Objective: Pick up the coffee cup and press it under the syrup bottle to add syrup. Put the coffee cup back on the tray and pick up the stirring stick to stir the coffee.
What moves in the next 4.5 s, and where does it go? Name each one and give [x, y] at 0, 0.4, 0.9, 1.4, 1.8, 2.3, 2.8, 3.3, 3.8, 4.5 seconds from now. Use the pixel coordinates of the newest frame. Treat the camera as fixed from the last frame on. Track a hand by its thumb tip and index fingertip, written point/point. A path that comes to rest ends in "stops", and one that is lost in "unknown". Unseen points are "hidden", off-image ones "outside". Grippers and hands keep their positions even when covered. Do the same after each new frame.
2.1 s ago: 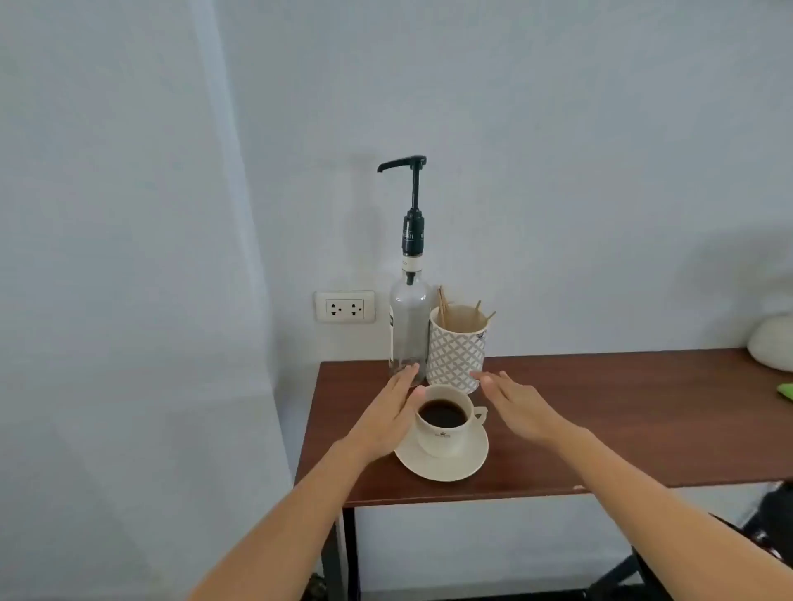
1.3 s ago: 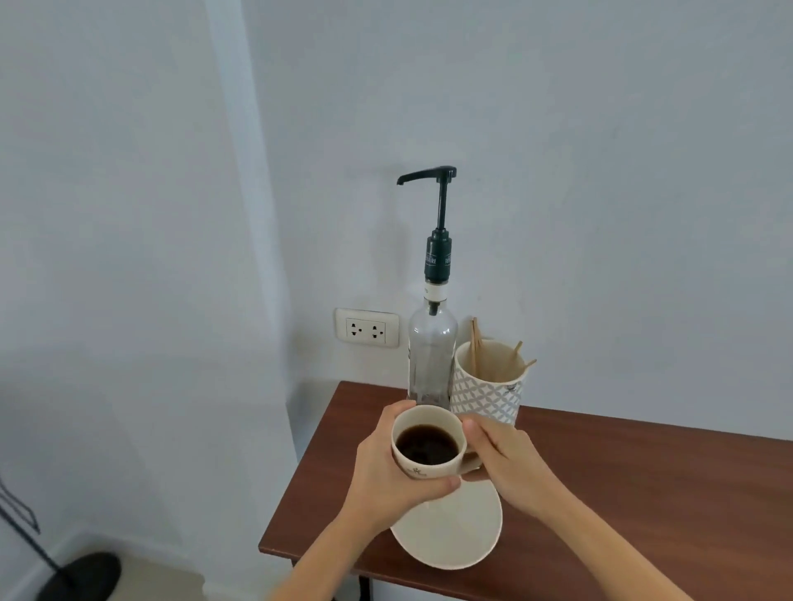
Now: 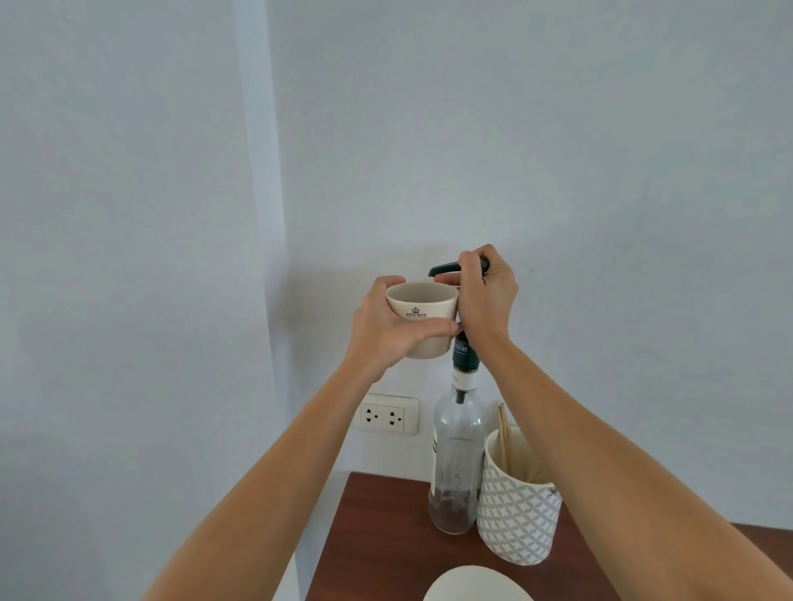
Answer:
white coffee cup: [423, 317] [423, 319] [423, 321] [424, 317] [423, 321] [424, 321] [423, 322] [420, 332] [439, 438] outside
left hand: [458, 326]/[409, 281] [458, 327]/[411, 283] [454, 329]/[409, 284] [456, 326]/[410, 282] [454, 327]/[409, 284] [456, 327]/[409, 284] [455, 328]/[409, 286] [457, 339]/[408, 294] [479, 476]/[427, 397] outside/[478, 559]
right hand: [465, 261]/[460, 274] [469, 266]/[461, 278] [469, 263]/[464, 283] [469, 266]/[461, 276] [471, 269]/[464, 286] [468, 265]/[465, 282] [469, 269]/[463, 286] [474, 270]/[484, 272] [492, 409]/[479, 434] [542, 597]/outside

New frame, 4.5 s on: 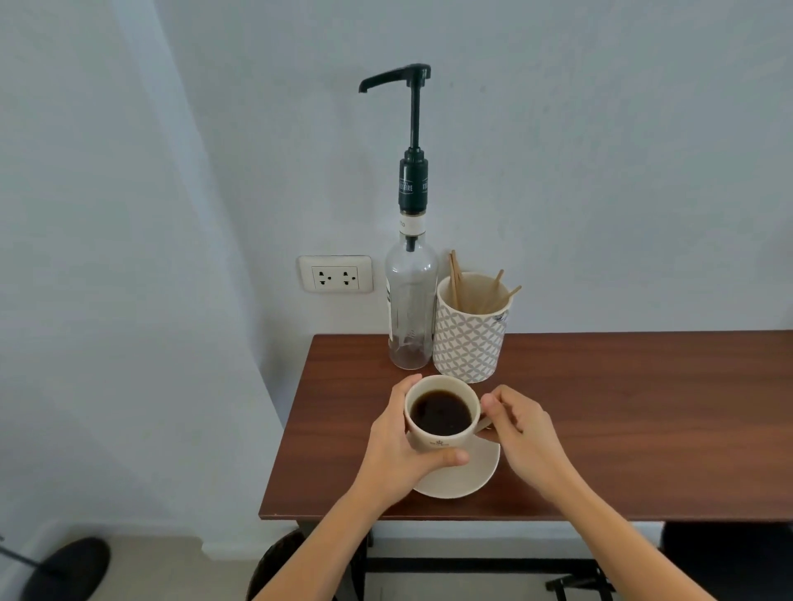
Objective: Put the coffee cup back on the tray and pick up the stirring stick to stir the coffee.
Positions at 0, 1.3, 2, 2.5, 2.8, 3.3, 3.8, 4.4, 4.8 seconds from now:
wooden stirring stick: [496, 285] [476, 317] [465, 386] [456, 404] [471, 394] [438, 389] [469, 390] [471, 387] [463, 399]
right hand: [485, 397]/[481, 421] [511, 262]/[509, 268] [466, 343]/[475, 368] [458, 350]/[462, 378] [468, 341]/[474, 369] [450, 346]/[448, 371] [469, 339]/[473, 365] [490, 336]/[485, 365] [484, 344]/[478, 370]

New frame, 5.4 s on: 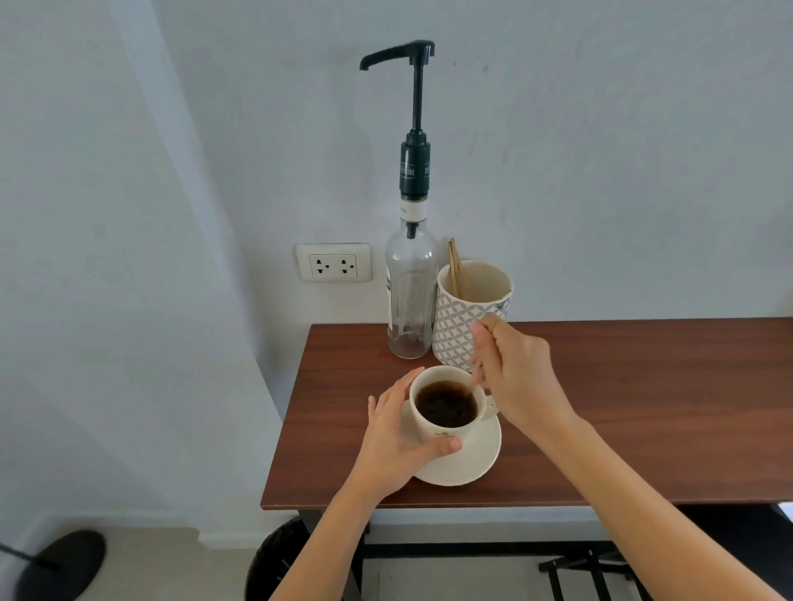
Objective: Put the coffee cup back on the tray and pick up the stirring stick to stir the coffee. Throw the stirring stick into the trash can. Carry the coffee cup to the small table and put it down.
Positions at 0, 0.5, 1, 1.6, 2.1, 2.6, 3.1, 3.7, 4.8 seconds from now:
white coffee cup: [447, 406] [447, 408] [449, 406] [449, 406] [449, 406] [449, 406] [449, 406] [450, 452] outside
white saucer: [454, 449] [454, 449] [454, 449] [454, 449] [454, 449] [454, 449] [454, 449] [445, 480] outside
wooden stirring stick: [475, 375] [485, 371] [505, 352] [176, 424] hidden hidden hidden hidden hidden
left hand: [467, 435]/[433, 368] [465, 437]/[434, 370] [399, 381]/[393, 358] [159, 396]/[149, 376] [184, 399]/[174, 369] [197, 392]/[180, 361] [399, 425]/[388, 385] [404, 477]/[395, 429] outside
right hand: [477, 325]/[476, 350] [524, 315]/[505, 340] [564, 295]/[536, 324] [213, 397]/[200, 416] [242, 498]/[243, 499] [232, 464]/[233, 456] [490, 441]/[504, 439] [476, 499]/[493, 458] outside

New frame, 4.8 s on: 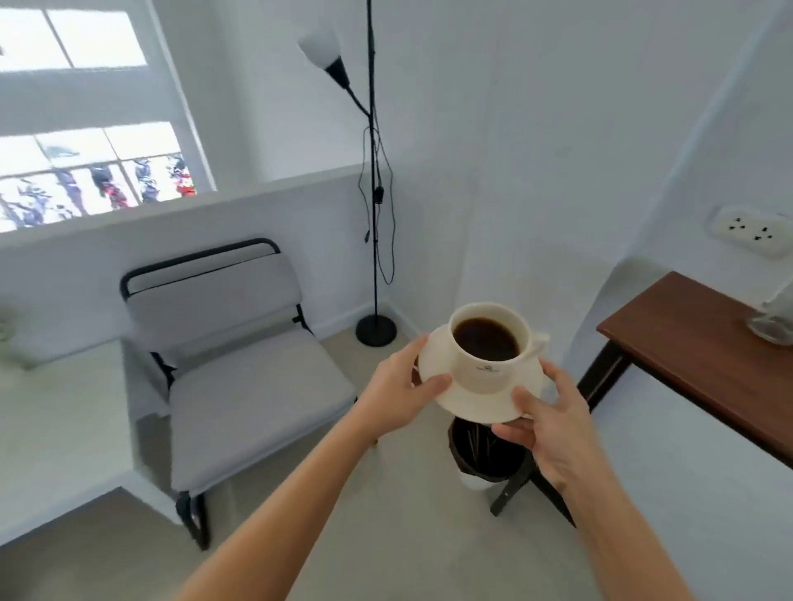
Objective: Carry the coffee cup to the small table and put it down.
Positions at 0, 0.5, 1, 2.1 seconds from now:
white coffee cup: [488, 347] [101, 383] outside outside
white saucer: [482, 378] [121, 415] outside outside
left hand: [447, 373]/[440, 332] [47, 436]/[55, 398] outside outside
right hand: [512, 391]/[524, 359] [142, 427]/[164, 384] outside outside

